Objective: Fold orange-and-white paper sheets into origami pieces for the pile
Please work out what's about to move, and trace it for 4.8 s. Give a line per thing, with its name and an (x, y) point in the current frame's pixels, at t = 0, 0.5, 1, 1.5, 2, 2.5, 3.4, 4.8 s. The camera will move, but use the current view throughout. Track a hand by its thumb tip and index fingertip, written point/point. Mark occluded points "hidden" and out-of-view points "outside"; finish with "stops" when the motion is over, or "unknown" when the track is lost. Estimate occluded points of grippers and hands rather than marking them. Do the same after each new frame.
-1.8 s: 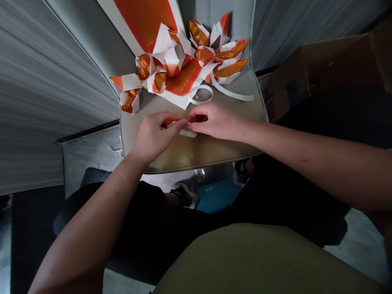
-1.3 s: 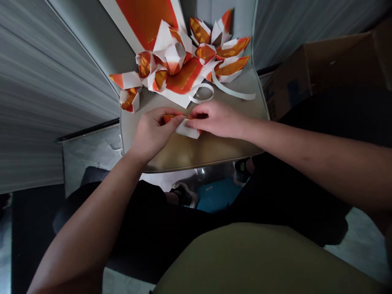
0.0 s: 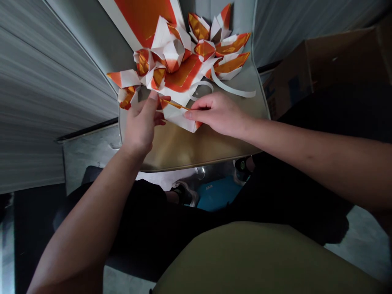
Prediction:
left hand: (157, 89)/(165, 105) (174, 100)/(177, 117) (171, 100)/(174, 126) (163, 95)/(170, 120) (186, 110)/(177, 135) (198, 121)/(194, 138) (196, 122)/(187, 140) (172, 104)/(168, 132)
right hand: (181, 115)/(189, 121) (180, 111)/(187, 118) (178, 106)/(184, 115) (181, 108)/(184, 115) (180, 111)/(187, 117) (182, 111)/(187, 119) (181, 101)/(194, 116) (180, 110)/(192, 121)

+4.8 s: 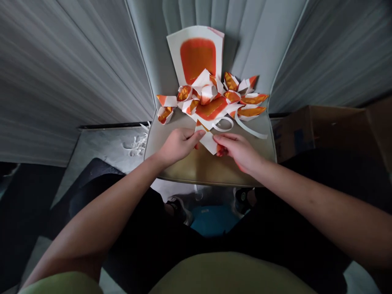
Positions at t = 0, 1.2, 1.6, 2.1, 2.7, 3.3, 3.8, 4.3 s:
folded orange-and-white origami piece: (208, 140) (216, 158) (215, 169) (204, 145) (214, 139) (209, 136) stops
left hand: (206, 130)/(195, 149) (215, 173)/(213, 151) (216, 186)/(213, 166) (199, 141)/(199, 142) (214, 130)/(213, 126) (213, 139)/(214, 129) (212, 133)/(210, 126) (208, 142)/(207, 126)
right hand: (211, 136)/(216, 146) (214, 150)/(213, 151) (219, 136)/(217, 137) (214, 136)/(210, 134) (214, 125)/(211, 119) (214, 128)/(210, 121) (213, 128)/(208, 123) (211, 139)/(206, 126)

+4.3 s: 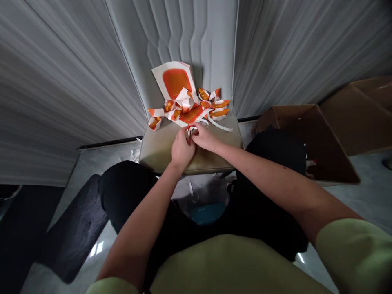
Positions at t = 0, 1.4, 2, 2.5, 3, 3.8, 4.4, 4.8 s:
folded orange-and-white origami piece: (190, 133) (191, 125) (188, 131) (190, 132) (193, 133) (193, 134) (196, 130) (182, 130)
left hand: (190, 140)/(188, 127) (187, 128)/(189, 116) (184, 135)/(189, 124) (186, 143)/(187, 121) (188, 144)/(188, 126) (186, 140)/(188, 130) (179, 123)/(189, 128) (175, 124)/(178, 127)
right hand: (192, 137)/(187, 127) (192, 124)/(194, 129) (191, 132)/(193, 137) (189, 136)/(191, 141) (191, 136)/(193, 142) (194, 134)/(194, 138) (198, 126)/(193, 124) (196, 128)/(194, 120)

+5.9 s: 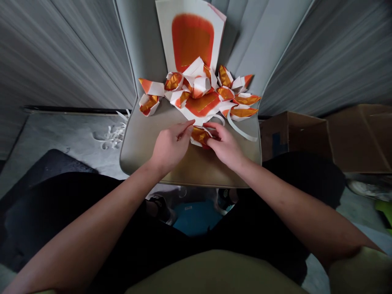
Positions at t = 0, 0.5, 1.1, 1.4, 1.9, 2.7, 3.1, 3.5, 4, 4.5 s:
folded orange-and-white origami piece: (201, 136) (233, 78) (220, 108) (218, 108) hidden hidden hidden hidden hidden hidden
orange-and-white paper sheet: (202, 105) (202, 105) (202, 105) (202, 105) (201, 107) (205, 103) (212, 91) (211, 83) (222, 70) (236, 77)
left hand: (191, 127)/(195, 121) (187, 121)/(186, 114) (197, 124)/(193, 118) (194, 124)/(189, 125) (189, 121)/(186, 123) (188, 106)/(186, 106) (196, 78)/(195, 80) (205, 52)/(201, 53) (227, 3)/(226, 5) (230, 40)/(216, 31)
right hand: (205, 141)/(201, 126) (233, 87)/(245, 56) (222, 113)/(224, 90) (216, 120)/(217, 97) (214, 117)/(206, 99) (223, 82)/(232, 55) (227, 76)/(234, 57) (233, 72)/(231, 64) (249, 66)/(242, 62) (234, 107)/(223, 106)

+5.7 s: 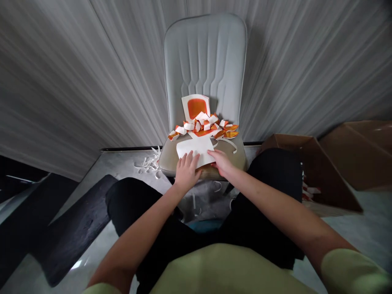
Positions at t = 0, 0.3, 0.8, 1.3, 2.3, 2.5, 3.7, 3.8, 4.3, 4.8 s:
orange-and-white paper sheet: (196, 151) (194, 156) (193, 160) (190, 157) (187, 153) stops
left hand: (200, 170)/(198, 155) (193, 167)/(196, 160) (183, 173)/(190, 167) (175, 167)/(183, 161) (178, 153)/(178, 157) (177, 153)/(177, 157) (194, 167)/(192, 155) stops
right hand: (207, 151)/(207, 153) (202, 156)/(203, 160) (212, 166)/(206, 161) (200, 165)/(199, 164) (198, 158)/(197, 154) (197, 159)/(196, 156) (199, 158)/(195, 155) stops

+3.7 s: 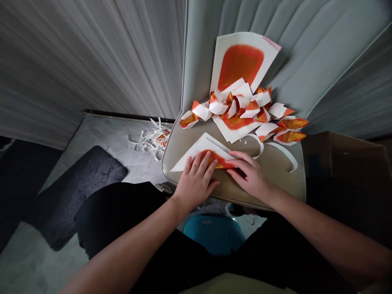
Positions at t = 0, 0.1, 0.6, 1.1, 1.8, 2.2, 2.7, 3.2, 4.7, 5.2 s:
orange-and-white paper sheet: (207, 158) (208, 157) (206, 155) (208, 154) (201, 153) (201, 152) (201, 152) (201, 153) (201, 151) (200, 144)
left hand: (219, 182)/(217, 160) (218, 181)/(216, 159) (217, 180)/(215, 158) (219, 179)/(216, 157) (220, 181)/(212, 159) (220, 182)/(212, 159) (221, 181)/(212, 158) (220, 181)/(211, 161) (191, 166)/(193, 156) (188, 156)/(188, 141)
right hand: (230, 169)/(225, 163) (230, 169)/(225, 163) (230, 169)/(225, 163) (233, 169)/(226, 162) (203, 156)/(198, 147) (203, 157)/(199, 146) (203, 156)/(198, 146) (203, 157)/(198, 146) (205, 153)/(201, 139) (207, 148)/(203, 133)

